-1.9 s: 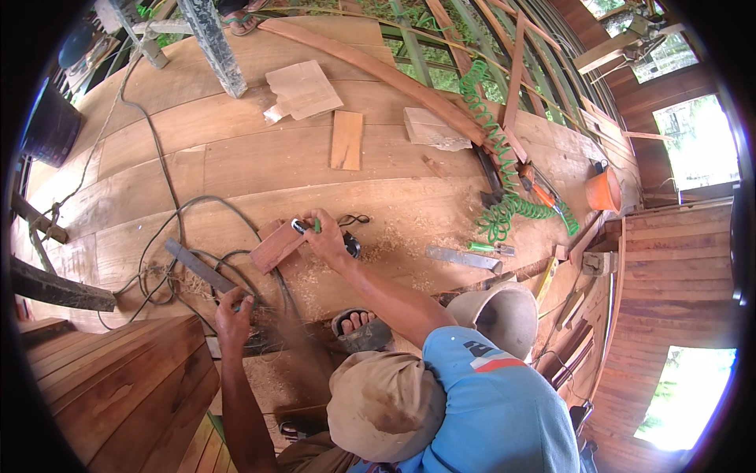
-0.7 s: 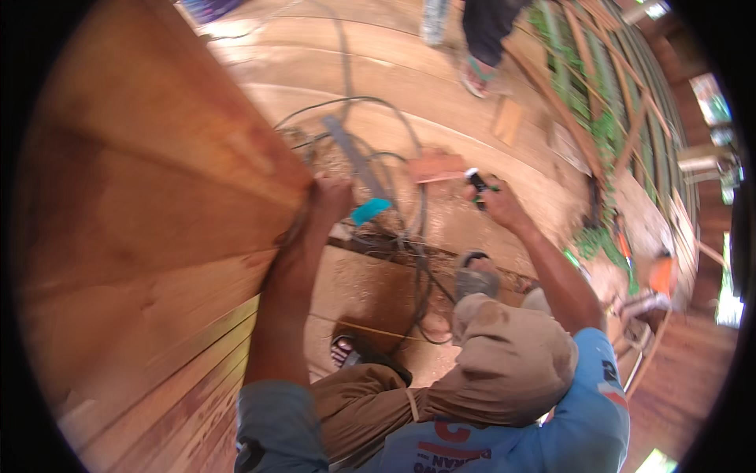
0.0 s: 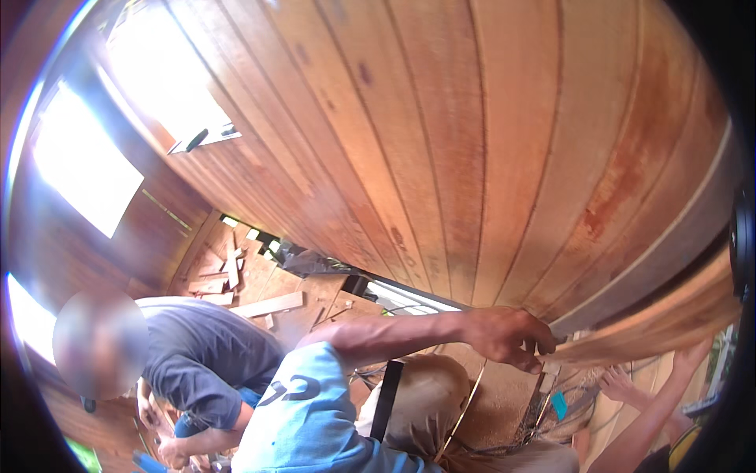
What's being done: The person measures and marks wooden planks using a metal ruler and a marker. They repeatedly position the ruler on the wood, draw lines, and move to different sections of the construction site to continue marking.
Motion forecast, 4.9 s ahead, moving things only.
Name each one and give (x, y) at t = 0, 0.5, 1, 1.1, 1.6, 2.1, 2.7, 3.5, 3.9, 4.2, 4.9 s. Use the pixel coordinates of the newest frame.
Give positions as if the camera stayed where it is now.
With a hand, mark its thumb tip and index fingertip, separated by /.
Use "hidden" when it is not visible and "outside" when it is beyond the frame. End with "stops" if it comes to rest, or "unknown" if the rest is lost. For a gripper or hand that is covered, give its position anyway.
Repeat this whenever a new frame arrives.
handsaw with dark handle: (195, 141) (195, 141) (183, 143) (185, 142) (190, 143) (154, 148) (187, 148) hidden hidden (677, 407) (614, 398)
green marker: hidden hidden hidden hidden hidden hidden hidden (627, 416) (576, 438) (569, 461) outside
short reddish wood block: hidden hidden hidden hidden hidden hidden (580, 444) (580, 444) (573, 432) (576, 447) outside
left hand: (533, 377)/(549, 356) (215, 144)/(221, 142) (205, 132)/(199, 135) (207, 133)/(198, 135) (214, 132)/(201, 134) (177, 139)/(171, 136) (268, 91)/(258, 81) (636, 334)/(649, 327) (634, 401)/(645, 398) (615, 435)/(624, 433) (558, 410)/(574, 406)

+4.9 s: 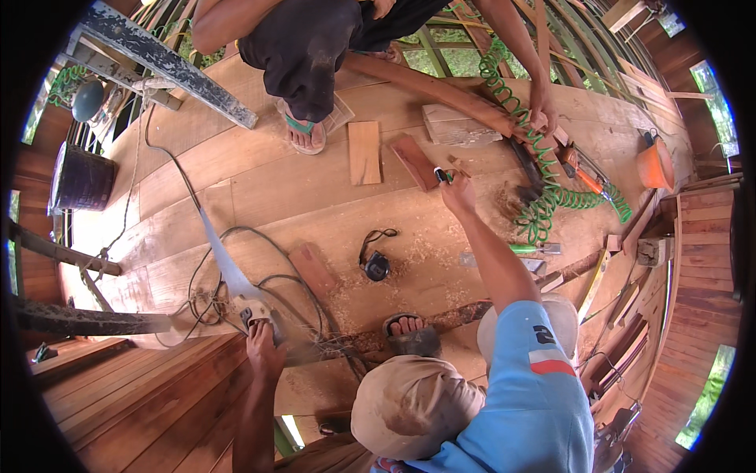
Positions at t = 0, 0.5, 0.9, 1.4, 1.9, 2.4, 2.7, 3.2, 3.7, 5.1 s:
handsaw with dark handle: (236, 281) (274, 246) (301, 212) stops
green marker: (449, 179) (459, 181) (477, 172) (497, 161) (503, 168) (509, 174) (512, 178) (505, 161) (501, 167) (479, 370)
long reddish wooden plank: (425, 85) (425, 85) (425, 85) (429, 86) (430, 98) (428, 109) stops
left hand: (284, 342)/(271, 326) (326, 285)/(315, 272) (348, 244)/(341, 233) (293, 271)/(288, 265) (262, 287)/(261, 287) (260, 288)/(259, 288) (258, 296)/(257, 294) (264, 304)/(262, 303) (269, 306)/(267, 304) (313, 342)/(309, 329)
right hand: (441, 178)/(447, 177) (449, 182)/(452, 180) (435, 188)/(432, 180) (510, 135)/(504, 136) (517, 164)/(513, 161) (533, 165)/(528, 159) (524, 153)/(518, 150) (518, 147)/(517, 139) (517, 149)/(513, 143) (477, 373)/(490, 351)

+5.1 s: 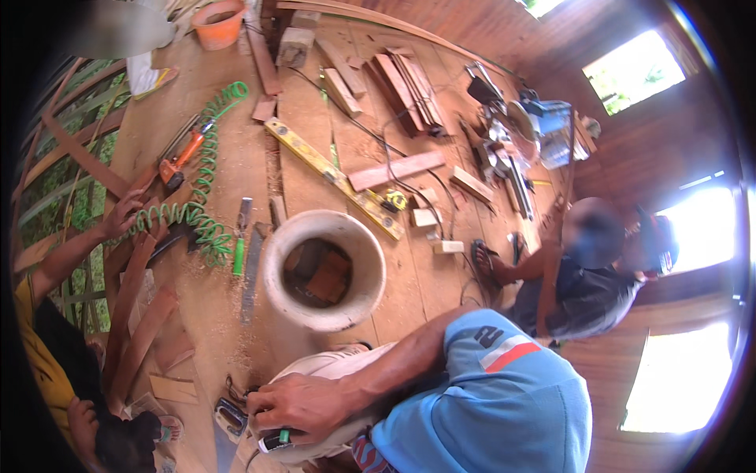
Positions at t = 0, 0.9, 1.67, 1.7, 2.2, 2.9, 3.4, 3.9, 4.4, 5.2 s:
green marker: (282, 438) hidden hidden hidden hidden outside outside outside outside outside
left hand: (327, 435)/(318, 434) outside outside outside outside outside outside outside outside outside

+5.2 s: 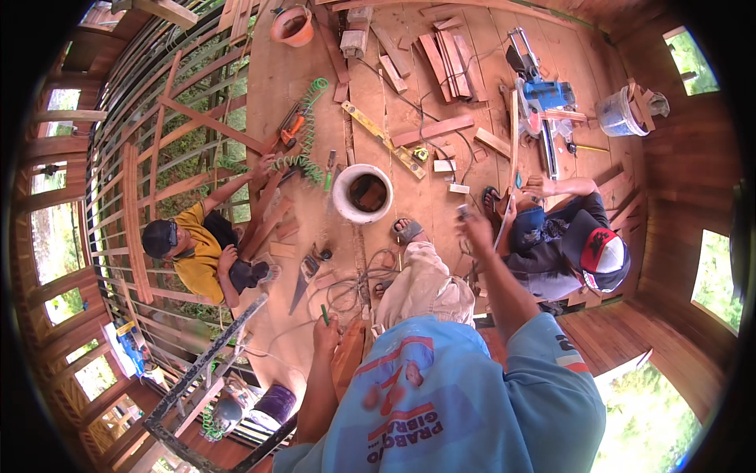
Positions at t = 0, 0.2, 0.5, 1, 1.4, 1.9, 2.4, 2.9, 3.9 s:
green marker: (325, 316) (331, 312) (342, 318) hidden hidden hidden hidden hidden hidden
left hand: (335, 315)/(337, 316) (341, 312)/(342, 312) (353, 322)/(357, 322) (363, 347)/(363, 342) (388, 351)/(388, 347) (390, 318)/(398, 322) (400, 346)/(408, 342) (369, 326)/(372, 325) (363, 299)/(364, 299)
right hand: (463, 219)/(459, 213) (388, 268)/(381, 261) (350, 319)/(348, 314) (339, 321)/(339, 325) (331, 303)/(330, 302) (329, 265)/(331, 270) (316, 287)/(320, 286) (314, 275)/(315, 272) (301, 237)/(299, 232)

